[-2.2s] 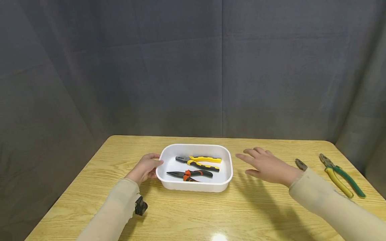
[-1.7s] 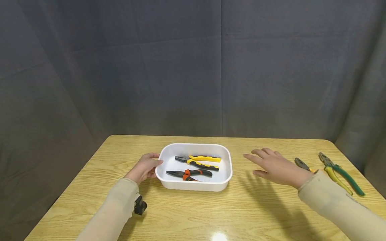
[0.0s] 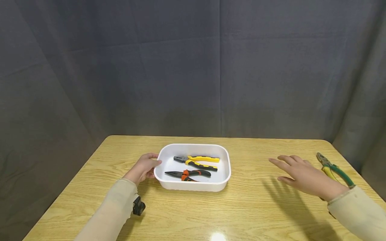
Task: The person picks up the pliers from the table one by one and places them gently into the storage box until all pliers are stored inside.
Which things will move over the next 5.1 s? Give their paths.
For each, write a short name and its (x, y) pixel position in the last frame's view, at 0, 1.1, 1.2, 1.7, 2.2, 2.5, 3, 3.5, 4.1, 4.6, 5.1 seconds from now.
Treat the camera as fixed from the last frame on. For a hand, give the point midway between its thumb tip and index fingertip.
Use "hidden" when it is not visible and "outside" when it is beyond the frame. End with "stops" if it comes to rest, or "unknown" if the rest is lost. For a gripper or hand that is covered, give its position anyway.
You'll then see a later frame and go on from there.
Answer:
orange and black combination pliers: (305, 170) (305, 170) (305, 170) (305, 170) (305, 170) (305, 170) (308, 171) (306, 171) (304, 173) (312, 168) (312, 167)
right hand: (270, 167) (285, 171) (286, 172) (295, 175) (298, 179) (299, 180) (298, 179) (297, 175) (300, 173) (302, 166) (297, 163)

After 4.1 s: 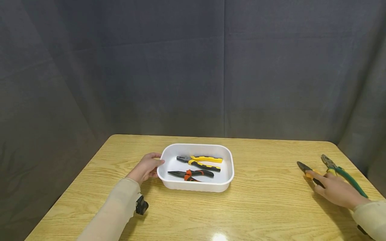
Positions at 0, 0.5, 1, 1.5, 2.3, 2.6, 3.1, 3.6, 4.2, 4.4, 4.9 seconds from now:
orange and black combination pliers: (312, 175) (318, 170) (314, 169) (301, 166) (279, 161) (272, 160) (262, 158) (255, 159) (243, 158) (239, 157) (229, 159)
right hand: (304, 174) (306, 167) (301, 164) (291, 164) (273, 162) (266, 162) (255, 162) (248, 164) (238, 163) (235, 164) (225, 165)

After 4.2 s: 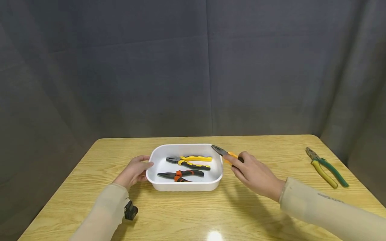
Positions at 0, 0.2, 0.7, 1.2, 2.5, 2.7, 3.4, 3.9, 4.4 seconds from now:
orange and black combination pliers: (230, 155) (226, 155) (216, 158) (202, 159) (186, 163) (184, 165) (185, 167) (186, 169) (188, 168)
right hand: (227, 161) (224, 161) (215, 163) (201, 165) (186, 167) (185, 168) (187, 169) (190, 170) (197, 164)

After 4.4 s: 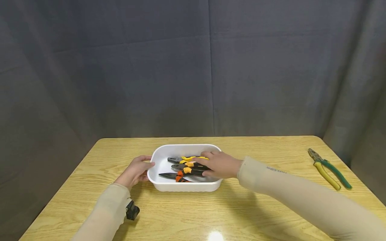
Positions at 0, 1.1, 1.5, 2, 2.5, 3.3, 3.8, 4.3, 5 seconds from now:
right hand: (199, 164) (224, 163) (231, 164) (243, 162) (255, 165) (274, 166) (288, 166) (294, 165) (300, 163)

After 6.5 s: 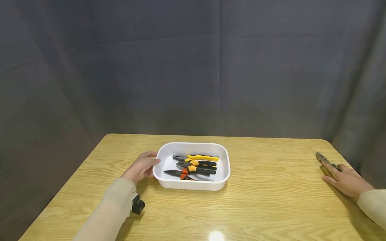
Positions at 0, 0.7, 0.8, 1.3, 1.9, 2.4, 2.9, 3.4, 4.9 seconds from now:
green and yellow pliers: (330, 167) (331, 166) (331, 166) (326, 164) (329, 161) (323, 160) (309, 157) (299, 155) (275, 153)
right hand: (316, 162) (315, 163) (315, 164) (318, 162) (318, 160) (309, 160) (298, 158) (289, 157) (269, 157)

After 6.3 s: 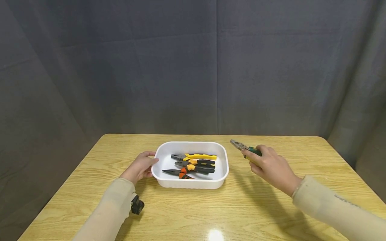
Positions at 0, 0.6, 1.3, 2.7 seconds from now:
green and yellow pliers: (250, 151) (241, 150) (231, 152) (211, 157)
right hand: (244, 156) (236, 155) (228, 157) (209, 162)

